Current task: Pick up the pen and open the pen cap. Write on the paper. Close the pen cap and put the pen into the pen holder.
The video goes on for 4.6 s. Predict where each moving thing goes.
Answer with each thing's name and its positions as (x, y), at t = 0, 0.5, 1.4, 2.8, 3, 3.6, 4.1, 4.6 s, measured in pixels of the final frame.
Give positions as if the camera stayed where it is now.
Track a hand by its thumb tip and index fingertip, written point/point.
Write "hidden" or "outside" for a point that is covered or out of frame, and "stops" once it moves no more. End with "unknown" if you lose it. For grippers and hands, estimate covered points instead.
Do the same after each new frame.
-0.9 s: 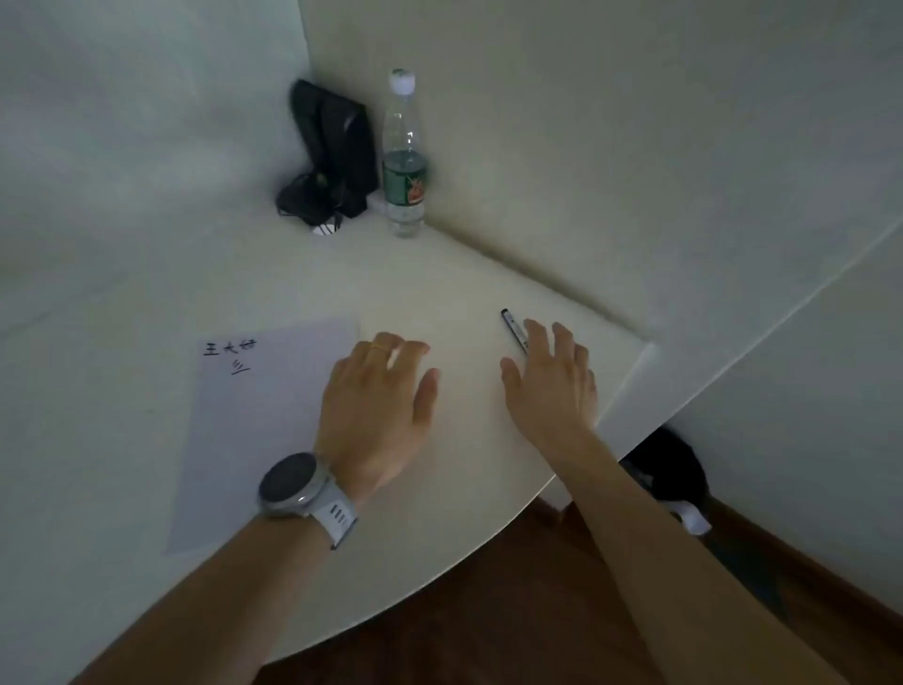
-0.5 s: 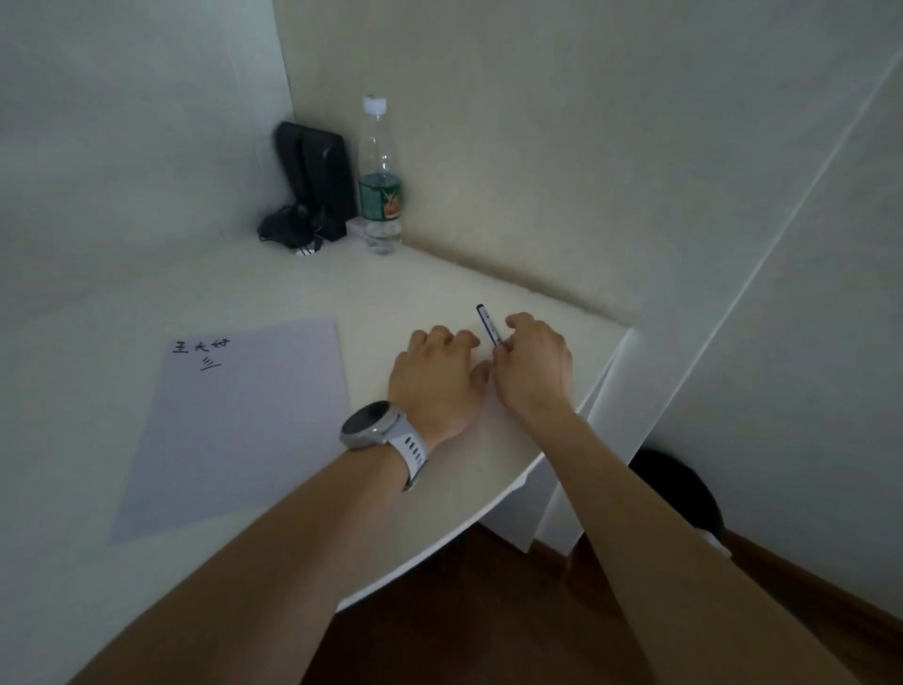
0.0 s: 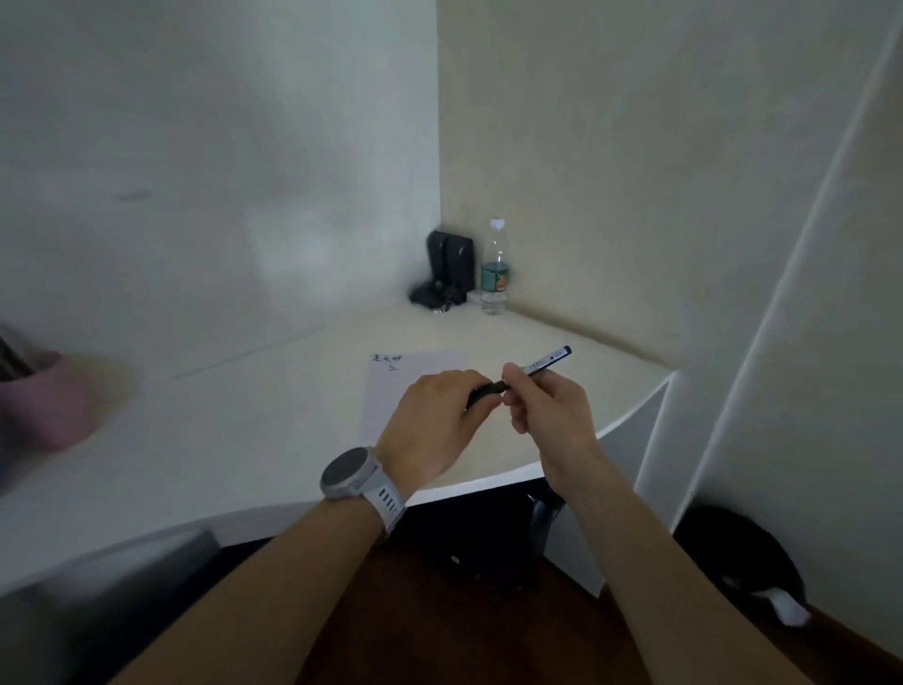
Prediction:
black and white marker pen: (533, 369) (418, 400) (443, 357) (381, 364) (381, 366) (386, 368) (399, 341) (382, 344)
black pen cap: (480, 393) (353, 438) (374, 397) (318, 374) (320, 375) (319, 376) (317, 372) (322, 368)
left hand: (500, 392)/(493, 394) (349, 450)/(331, 471) (377, 404)/(380, 386) (348, 404)/(315, 391) (348, 402)/(317, 392) (348, 405)/(317, 393) (341, 386)/(315, 390) (324, 370)/(327, 361)
right hand: (507, 367)/(501, 387) (383, 392)/(369, 421) (424, 356)/(424, 357) (368, 373)/(363, 372) (367, 377)/(362, 376) (372, 378)/(368, 379) (388, 343)/(383, 338) (381, 348)/(372, 343)

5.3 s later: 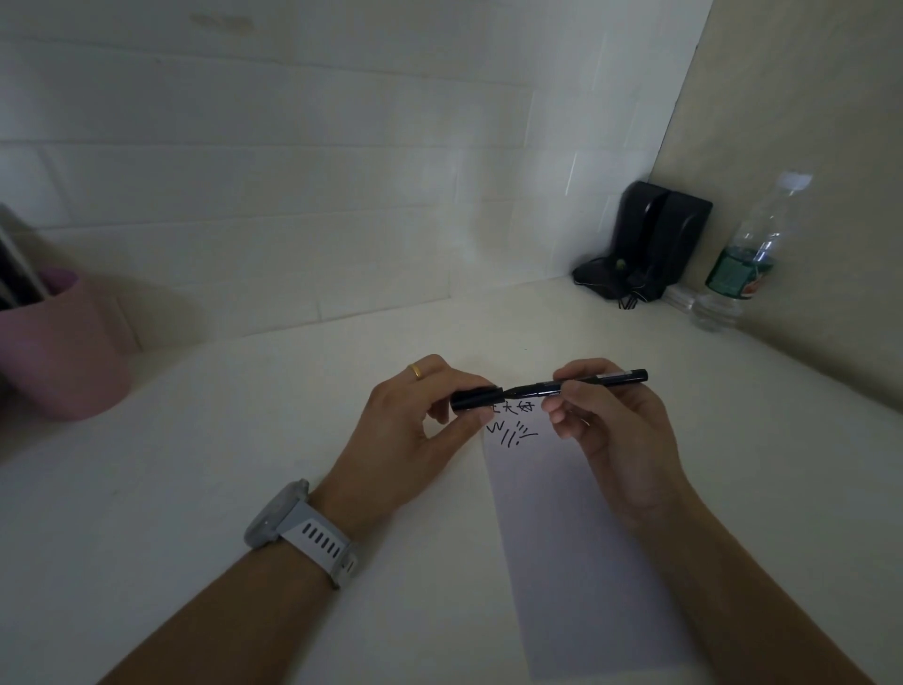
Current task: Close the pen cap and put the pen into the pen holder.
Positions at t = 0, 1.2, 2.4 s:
black and white marker pen: (573, 384) (508, 364) hidden
black pen cap: (476, 398) (445, 409) hidden
left hand: (484, 402)/(493, 386) (463, 403)/(443, 424) (2, 440)/(47, 481)
right hand: (562, 389)/(555, 380) (504, 354)/(517, 327) (8, 265)/(27, 256)

